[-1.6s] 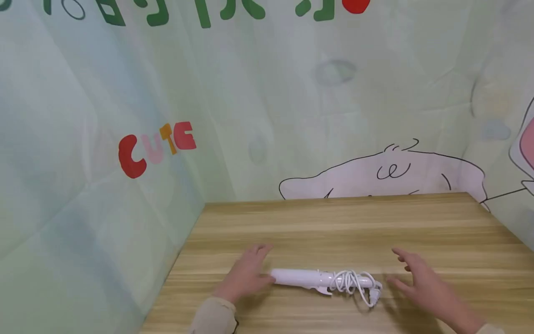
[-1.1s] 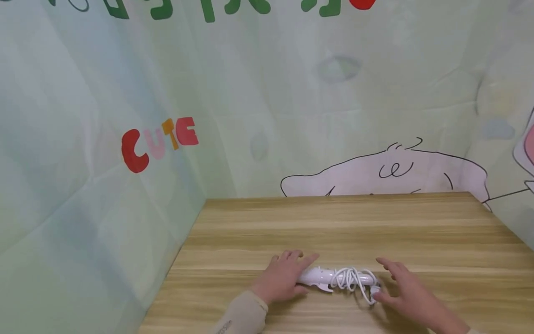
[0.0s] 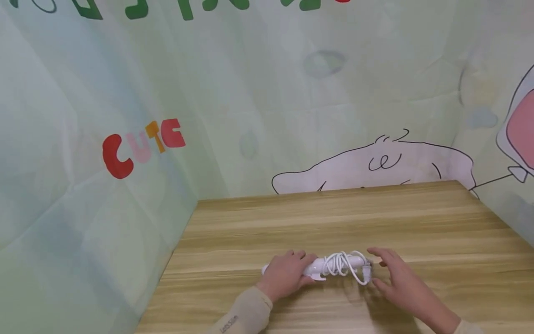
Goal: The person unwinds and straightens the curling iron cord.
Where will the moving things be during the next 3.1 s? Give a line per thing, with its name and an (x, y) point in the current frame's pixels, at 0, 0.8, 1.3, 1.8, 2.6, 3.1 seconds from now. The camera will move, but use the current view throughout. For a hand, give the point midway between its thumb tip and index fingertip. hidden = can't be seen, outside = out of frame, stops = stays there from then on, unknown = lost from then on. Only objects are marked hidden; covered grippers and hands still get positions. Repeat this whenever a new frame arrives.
white curling iron with cord: (317, 267) (311, 263) (315, 279) (323, 292) (319, 264) (309, 262)
left hand: (306, 267) (298, 266) (301, 282) (311, 297) (305, 267) (293, 266)
right hand: (358, 264) (337, 271) (348, 257) (358, 253) (317, 276) (324, 280)

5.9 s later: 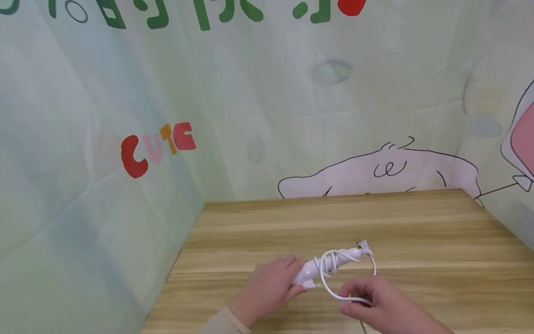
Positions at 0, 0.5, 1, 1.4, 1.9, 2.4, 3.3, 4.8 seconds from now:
white curling iron with cord: (311, 269) (310, 286) (314, 292) (308, 288) (322, 327) (313, 273) (308, 268) (308, 269)
left hand: (298, 272) (299, 287) (301, 294) (293, 297) (311, 323) (302, 281) (299, 265) (296, 270)
right hand: (329, 300) (312, 284) (317, 242) (340, 236) (325, 238) (318, 277) (311, 275) (326, 278)

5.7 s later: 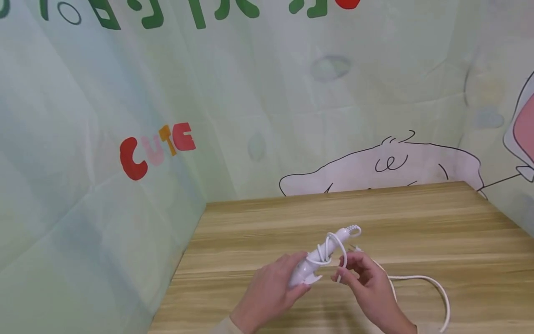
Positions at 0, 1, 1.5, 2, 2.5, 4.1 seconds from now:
white curling iron with cord: (309, 265) (310, 267) (312, 275) (311, 278) (320, 293) (323, 291)
left hand: (298, 267) (300, 269) (302, 273) (306, 276) (315, 292) (314, 291)
right hand: (327, 264) (307, 289) (308, 287) (311, 266) (324, 241) (339, 275)

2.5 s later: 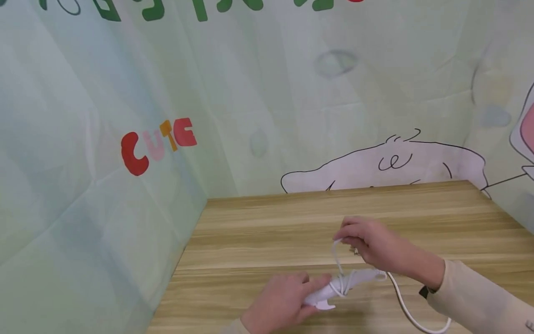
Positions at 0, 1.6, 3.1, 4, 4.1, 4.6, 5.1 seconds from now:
white curling iron with cord: (322, 292) (325, 290) (314, 281) (323, 296) (323, 297) (326, 297) (320, 288)
left hand: (317, 291) (317, 290) (307, 280) (318, 296) (319, 296) (324, 301) (314, 289)
right hand: (328, 241) (340, 274) (324, 263) (325, 252) (324, 252) (323, 253) (340, 266)

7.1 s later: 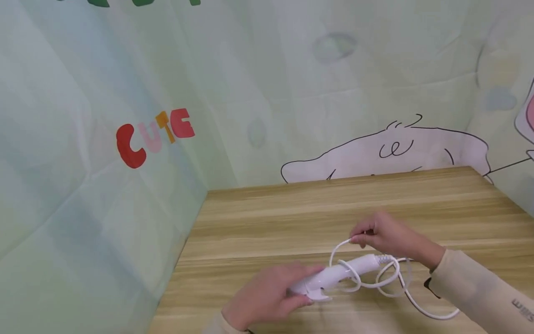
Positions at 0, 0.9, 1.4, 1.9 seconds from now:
white curling iron with cord: (318, 281) (306, 260) (319, 288) (318, 266)
left hand: (309, 282) (296, 259) (309, 289) (308, 273)
right hand: (340, 243) (331, 274) (339, 241) unknown

